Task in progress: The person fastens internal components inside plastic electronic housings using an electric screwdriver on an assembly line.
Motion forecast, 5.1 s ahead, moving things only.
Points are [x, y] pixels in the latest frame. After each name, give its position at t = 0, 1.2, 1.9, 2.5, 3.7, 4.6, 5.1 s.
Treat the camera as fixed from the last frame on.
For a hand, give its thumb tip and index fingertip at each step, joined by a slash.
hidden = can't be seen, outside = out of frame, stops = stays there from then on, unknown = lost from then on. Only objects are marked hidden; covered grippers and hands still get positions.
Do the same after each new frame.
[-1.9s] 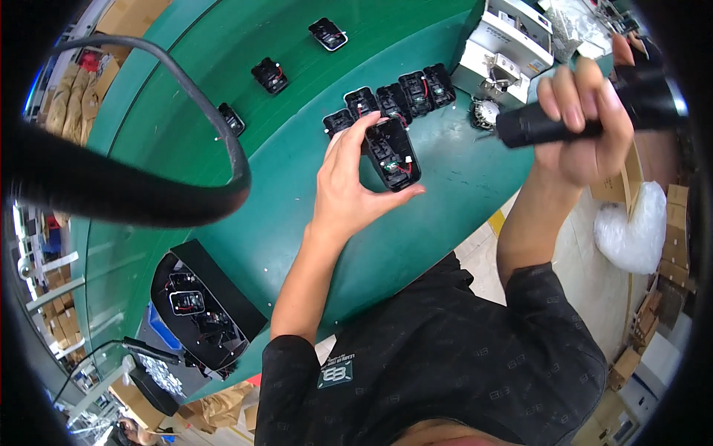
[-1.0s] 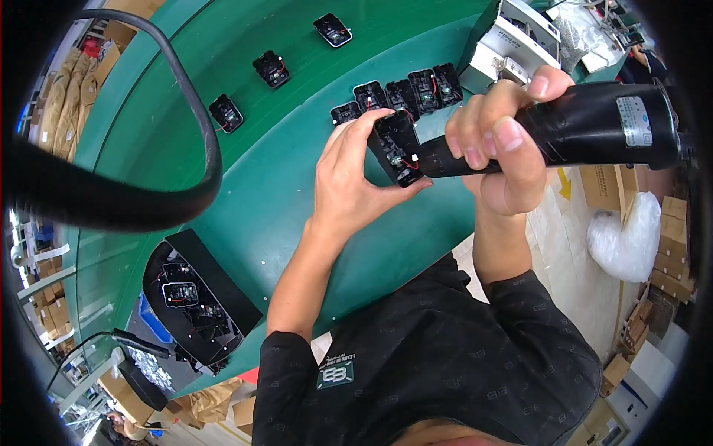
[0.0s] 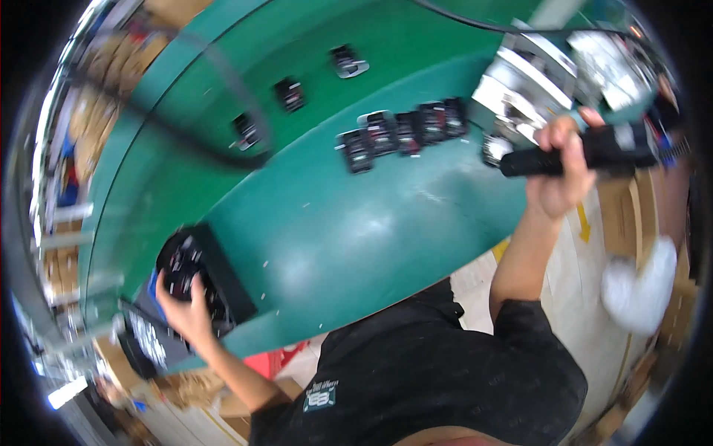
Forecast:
black electric screwdriver: [579, 152] [562, 83] [561, 74] [598, 122] [518, 210] [554, 187] [573, 98]
black plastic housing with wires: [246, 130] [246, 130] [247, 137] [353, 180] [409, 195] [405, 219] [408, 217]
left hand: [196, 278]/[164, 270] [241, 167]/[206, 125] [256, 159]/[230, 121] [365, 210]/[341, 143] [412, 224]/[409, 150] [412, 251]/[407, 197] [414, 251]/[406, 193]
right hand: [573, 144]/[588, 110] [543, 72]/[552, 36] [540, 61]/[545, 51] [615, 111]/[614, 62] [503, 206]/[555, 133] [541, 179]/[573, 127] [543, 76]/[570, 56]

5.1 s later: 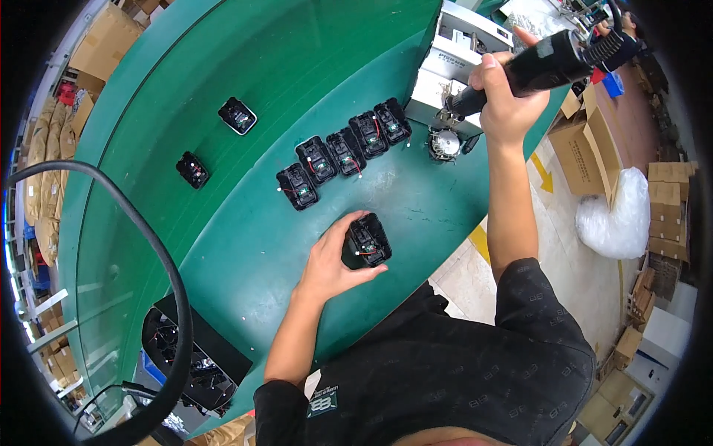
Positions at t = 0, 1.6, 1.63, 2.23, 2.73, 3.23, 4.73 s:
black electric screwdriver: [521, 74] [565, 172] [566, 174] [556, 171] [552, 178] [568, 207] [523, 227]
black plastic housing with wires: [368, 241] [424, 251] [425, 252] [425, 260] [425, 262] [399, 243] [377, 221]
left hand: [383, 268]/[360, 213] [416, 278]/[431, 223] [417, 279]/[431, 223] [419, 291]/[432, 233] [422, 291]/[432, 230] [403, 275]/[401, 210] [401, 247]/[364, 195]
right hand: [484, 57]/[512, 28] [602, 154]/[583, 160] [600, 156]/[584, 150] [585, 156]/[561, 174] [578, 162]/[558, 152] [617, 208]/[621, 135] [494, 237]/[533, 178]

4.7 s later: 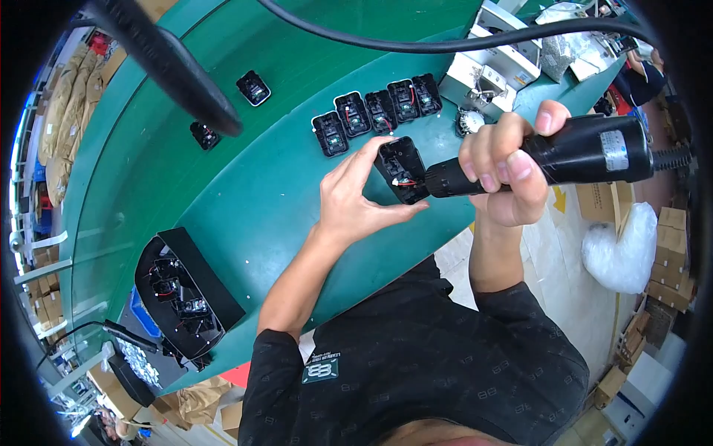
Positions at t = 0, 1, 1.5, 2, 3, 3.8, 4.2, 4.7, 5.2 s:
black electric screwdriver: [541, 158] [509, 106] [551, 111] [532, 128] [490, 140] [547, 70] [539, 53] [523, 37] [559, 152]
black plastic housing with wires: [402, 171] [420, 181] [399, 168] [371, 183] hidden hidden hidden hidden hidden
black plastic housing with wires: [205, 134] [205, 134] [205, 134] [205, 134] [205, 134] [204, 145] [259, 168] [391, 157] [402, 162]
left hand: [421, 201]/[395, 140] [431, 205]/[415, 163] [361, 152]/[417, 166] [365, 189]/[378, 164] [191, 192]/[154, 161] [215, 163]/[186, 136] [284, 198]/[234, 140] [401, 193]/[383, 120] [412, 196]/[393, 123]
right hand: [516, 162]/[548, 119] [476, 87]/[465, 53] [586, 77]/[572, 42] [563, 119]/[552, 63] [474, 131]/[488, 102] [526, 48]/[542, 35] [521, 51]/[517, 20] [505, 18]/[505, 2] [614, 171]/[613, 60]

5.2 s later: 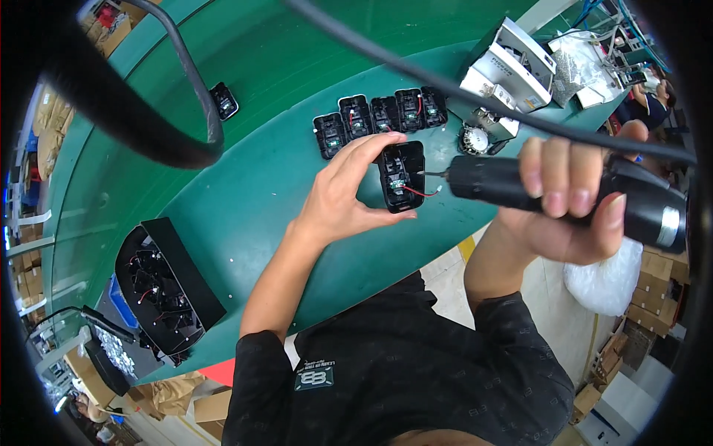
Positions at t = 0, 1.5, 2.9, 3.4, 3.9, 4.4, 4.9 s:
black electric screwdriver: [568, 192] [567, 154] [534, 62] [567, 152] [523, 137] [524, 141] [529, 146]
black plastic housing with wires: [402, 176] [400, 201] [389, 188] [379, 157] [384, 153] stops
left hand: [407, 211]/[399, 136] [405, 232]/[405, 173] [394, 219]/[384, 154] [398, 191]/[369, 124] [399, 185]/[370, 119] stops
right hand: [617, 217]/[636, 111] [583, 143]/[592, 101] [518, 42]/[518, 28] [599, 149]/[600, 74] [524, 128]/[528, 71] [529, 129]/[534, 77] [536, 135]/[539, 83]

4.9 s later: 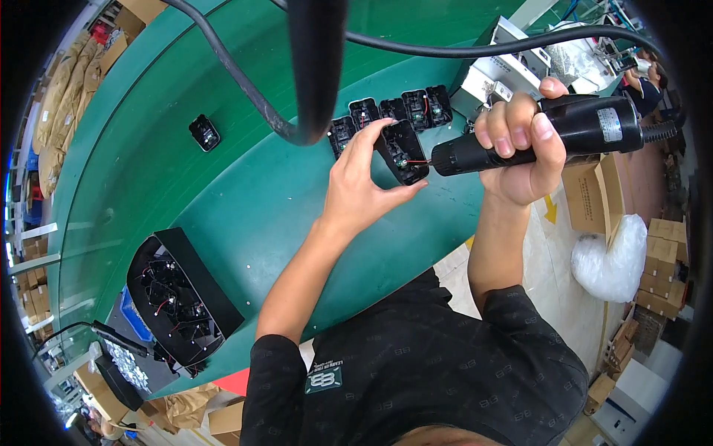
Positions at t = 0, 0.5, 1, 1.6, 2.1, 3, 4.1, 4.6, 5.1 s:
black electric screwdriver: [539, 136] [536, 135] [528, 141] [542, 148] [580, 106] [555, 86] [540, 62] [569, 93] [549, 175]
black plastic housing with wires: [402, 153] [403, 153] [402, 158] [210, 255] [163, 316] hidden hidden hidden hidden
black plastic housing with silver rim: [204, 133] [204, 133] [204, 133] [204, 133] [204, 133] [204, 133] [193, 134] [375, 156] [417, 171]
left hand: [418, 182]/[389, 119] [419, 183]/[390, 119] [420, 187]/[386, 127] [242, 259]/[177, 229] [172, 313]/[136, 303] [202, 205]/[173, 163] [199, 149]/[175, 124] [372, 188]/[347, 111] [412, 204]/[413, 137]
right hand: [545, 125]/[544, 78] [537, 125]/[538, 78] [517, 134]/[530, 110] [563, 136]/[557, 81] [571, 83]/[578, 72] [546, 66]/[547, 53] [525, 48]/[525, 32] [570, 79]/[564, 52] [551, 166]/[570, 112]

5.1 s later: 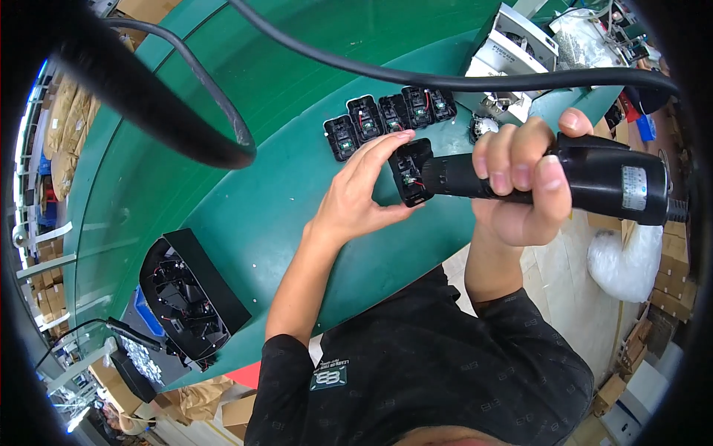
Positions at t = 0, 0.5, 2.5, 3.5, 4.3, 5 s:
black electric screwdriver: [548, 177] hidden [513, 248] [562, 77] [537, 36] [588, 161]
black plastic housing with silver rim: [413, 172] [409, 173] [416, 170] hidden [416, 181] [400, 159]

